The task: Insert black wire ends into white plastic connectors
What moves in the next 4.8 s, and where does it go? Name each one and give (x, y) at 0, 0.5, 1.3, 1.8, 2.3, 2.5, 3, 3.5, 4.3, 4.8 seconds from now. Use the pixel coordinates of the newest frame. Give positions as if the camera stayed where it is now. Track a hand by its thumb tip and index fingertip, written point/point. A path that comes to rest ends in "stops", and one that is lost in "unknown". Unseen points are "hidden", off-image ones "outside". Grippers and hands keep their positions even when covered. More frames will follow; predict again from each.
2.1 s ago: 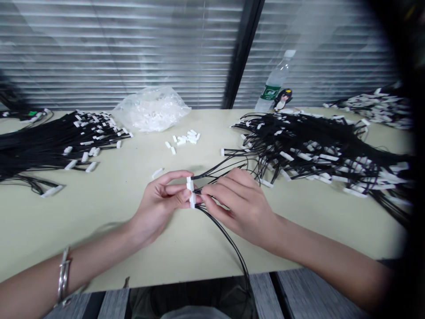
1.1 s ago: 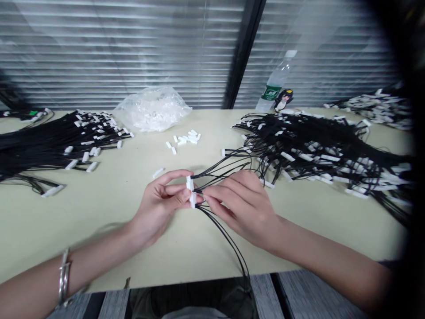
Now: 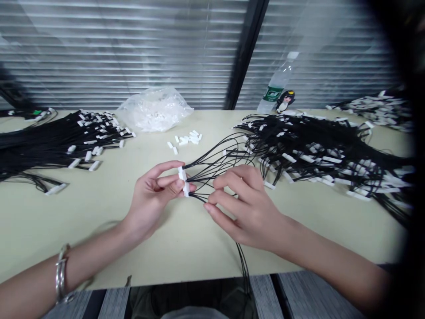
black wire harness with two white connectors: (207, 175) (209, 174) (216, 178) stops
right hand: (212, 206)/(214, 203) (216, 194)/(206, 192) (323, 115)/(321, 108) (229, 183)/(226, 186) (230, 183)/(228, 186) (231, 185)/(229, 188) (231, 188)/(232, 191) (230, 189)/(231, 192) (234, 186)/(233, 191) (233, 186)/(232, 190)

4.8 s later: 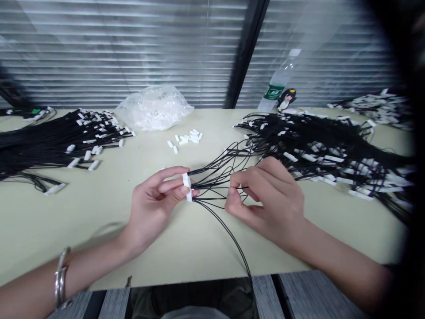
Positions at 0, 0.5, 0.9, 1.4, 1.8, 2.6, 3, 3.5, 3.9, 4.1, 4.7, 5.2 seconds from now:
black wire harness with two white connectors: (216, 180) (211, 177) (209, 181) (207, 180) (215, 169) (213, 167) (216, 174) (220, 172) (212, 177) (211, 178) stops
left hand: (189, 189)/(187, 171) (189, 187)/(187, 171) (193, 192)/(192, 175) (194, 191)/(193, 175) (184, 178)/(183, 162) (184, 182)/(183, 165) (186, 182)/(185, 167) (186, 181)/(184, 166) (190, 185)/(189, 170) (191, 186)/(189, 171) (192, 188)/(191, 173) (193, 190)/(192, 175)
right hand: (235, 185)/(234, 190) (218, 192)/(218, 189) (213, 194)/(212, 194) (209, 193)/(210, 189) (234, 154)/(251, 124) (214, 205)/(216, 214) (243, 168)/(238, 170) (336, 102)/(332, 95) (223, 192)/(220, 192) (223, 188)/(219, 190) (219, 193)/(214, 195) (216, 198)/(212, 198)

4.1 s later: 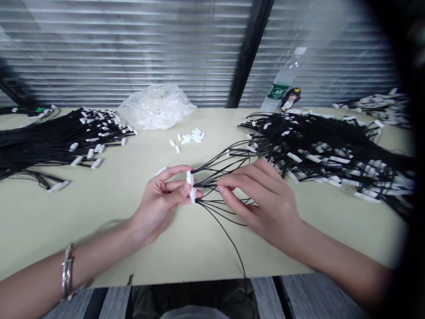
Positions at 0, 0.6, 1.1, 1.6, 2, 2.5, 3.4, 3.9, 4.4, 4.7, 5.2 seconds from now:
black wire harness with two white connectors: (214, 177) (214, 179) (214, 180) (209, 162) (199, 153) (202, 153) (214, 173) (214, 173) (214, 174) (214, 176) (213, 178)
left hand: (193, 185)/(192, 170) (195, 188)/(194, 172) (195, 189)/(194, 174) (182, 177)/(177, 161) (170, 168)/(164, 154) (173, 170)/(167, 156) (189, 183)/(185, 167) (189, 183)/(186, 167) (191, 184)/(188, 170) (192, 186)/(190, 170) (194, 188)/(192, 172)
right hand: (226, 188)/(221, 189) (222, 193)/(217, 194) (219, 198)/(215, 198) (217, 201)/(215, 190) (223, 200)/(209, 200) (312, 110)/(309, 106) (222, 191)/(218, 193) (222, 194)/(218, 196) (223, 192)/(219, 195) (222, 192)/(219, 194) (220, 194)/(216, 194)

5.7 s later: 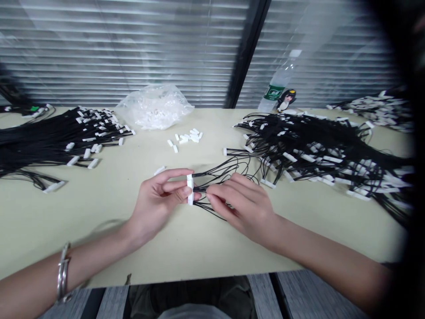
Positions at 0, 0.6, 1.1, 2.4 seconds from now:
black wire harness with two white connectors: (211, 180) (206, 154) (203, 151) (208, 160)
left hand: (193, 188)/(192, 173) (175, 168)/(171, 154) (158, 154)/(160, 140) (114, 122)/(111, 113)
right hand: (213, 197)/(209, 197) (242, 146)/(231, 149) (245, 146)/(235, 133) (222, 187)/(207, 167)

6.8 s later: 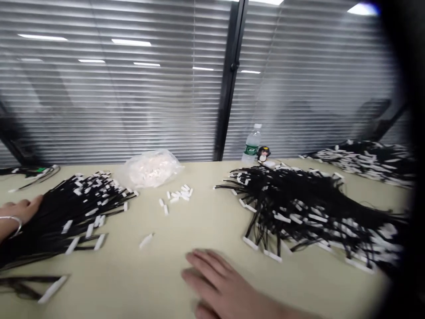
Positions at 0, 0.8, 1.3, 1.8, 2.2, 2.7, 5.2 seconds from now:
black wire bundle with one white connector: hidden hidden (95, 161) (153, 206) (218, 257) (225, 256) (186, 248)
small white plastic connector: (146, 241) (146, 241) (146, 241) (146, 241) (146, 241) (146, 241) (218, 198)
right hand: (200, 304)/(186, 274) (203, 317)/(187, 282) (204, 318)/(188, 283) outside/(203, 246) (227, 238)/(213, 234) unknown

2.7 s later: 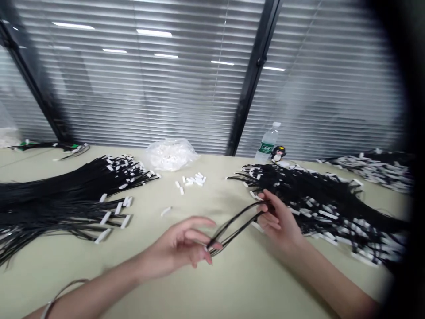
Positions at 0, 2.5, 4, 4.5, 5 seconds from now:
black wire bundle with one white connector: (239, 222) (208, 210) (173, 163) (161, 150) (176, 169)
small white plastic connector: (166, 211) (232, 181) (267, 211) (226, 213) (237, 201)
left hand: (204, 247)/(211, 224) (163, 200)/(170, 186) (114, 188)/(87, 156) (108, 197)/(60, 164) (117, 194)/(85, 170)

